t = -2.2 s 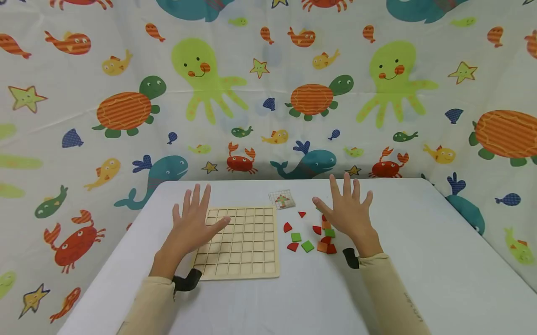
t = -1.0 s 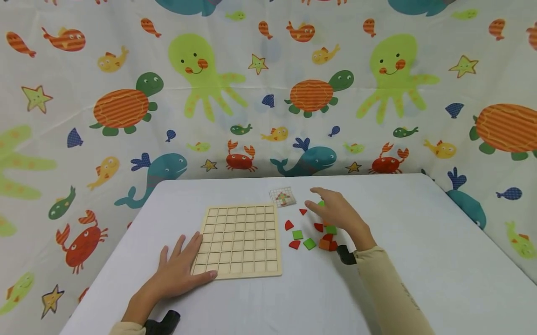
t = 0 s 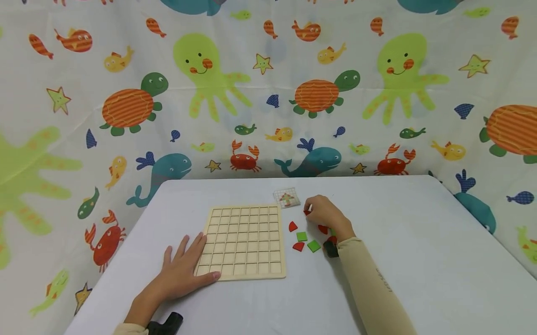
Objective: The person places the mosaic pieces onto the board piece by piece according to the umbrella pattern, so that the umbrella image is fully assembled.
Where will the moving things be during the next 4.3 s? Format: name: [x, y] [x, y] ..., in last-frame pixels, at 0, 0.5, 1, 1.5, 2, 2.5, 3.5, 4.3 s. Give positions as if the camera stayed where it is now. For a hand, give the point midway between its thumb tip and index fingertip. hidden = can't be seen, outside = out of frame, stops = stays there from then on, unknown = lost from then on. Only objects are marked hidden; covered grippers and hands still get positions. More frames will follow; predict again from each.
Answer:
red triangle tile: [307, 212] [309, 209] [299, 205] [264, 198] [244, 208] [243, 219] stops
right hand: [302, 216] [302, 217] [295, 207] [260, 199] [239, 208] [237, 218] [237, 214] [300, 191]

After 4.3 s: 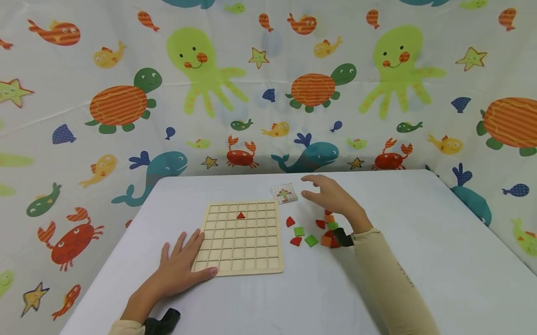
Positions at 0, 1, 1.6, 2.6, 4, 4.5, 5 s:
red quarter-circle tile: [328, 212] [327, 212] [327, 212] [306, 198] [234, 208] [230, 223] [230, 225]
right hand: [297, 187] [322, 210] [322, 211] [301, 196] [230, 208] [224, 220] [225, 223]

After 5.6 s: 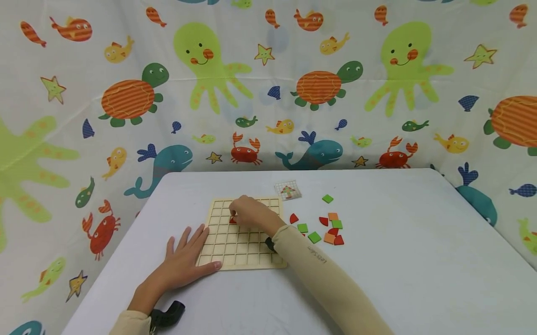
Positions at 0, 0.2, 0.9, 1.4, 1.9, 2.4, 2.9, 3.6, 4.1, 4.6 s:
green square tile: [327, 198] [327, 198] [327, 198] [327, 198] [327, 198] [327, 196] [330, 198] [329, 195] [315, 188] [291, 186]
right hand: [229, 219] [225, 216] [266, 194] [298, 179] [319, 186] [322, 195] [324, 199] [326, 192] [311, 185] [287, 184]

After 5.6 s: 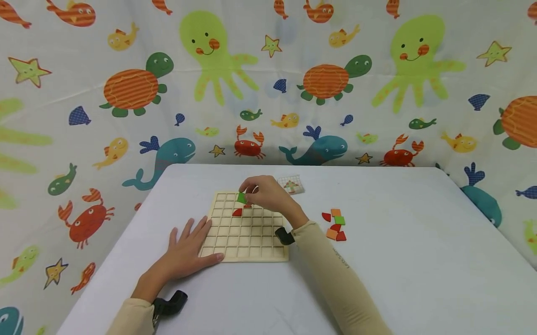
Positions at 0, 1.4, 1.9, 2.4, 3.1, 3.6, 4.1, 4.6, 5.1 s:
green square tile: [243, 198] [247, 211] stops
red quarter-circle tile: [341, 236] [341, 236] [341, 236] [341, 236] [341, 236] [341, 236] [341, 235] [341, 234] [333, 228]
right hand: [238, 195] [240, 207] [247, 196] [274, 191] [311, 203] [334, 232] [335, 237] [336, 240] [328, 233]

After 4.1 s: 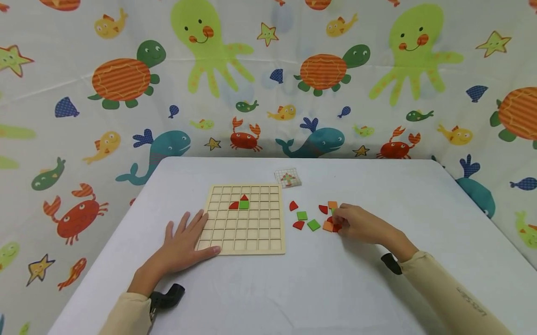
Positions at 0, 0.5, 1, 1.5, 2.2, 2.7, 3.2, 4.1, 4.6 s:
red quarter-circle tile: [337, 228] [338, 227] [330, 221] [297, 209] [261, 190] [252, 192] [253, 202] stops
right hand: [331, 231] [333, 233] [324, 226] [294, 211] [257, 190] [249, 194] [251, 201] [248, 202] [247, 192]

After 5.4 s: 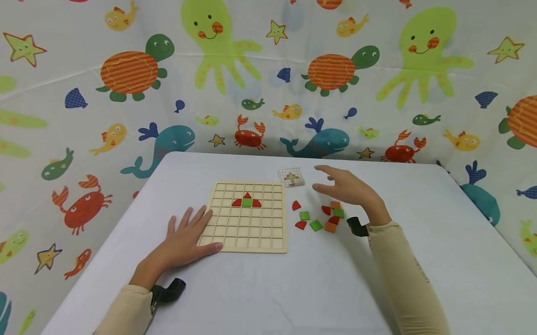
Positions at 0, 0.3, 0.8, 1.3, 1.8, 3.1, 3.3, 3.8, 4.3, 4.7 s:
red quarter-circle tile: [326, 209] [326, 209] [326, 209] [325, 208] [323, 198] [248, 195] [237, 197] [223, 206] [223, 210] [224, 212]
right hand: [309, 178] [318, 183] [319, 206] [319, 211] [316, 205] [245, 196] [234, 197] [218, 205] stops

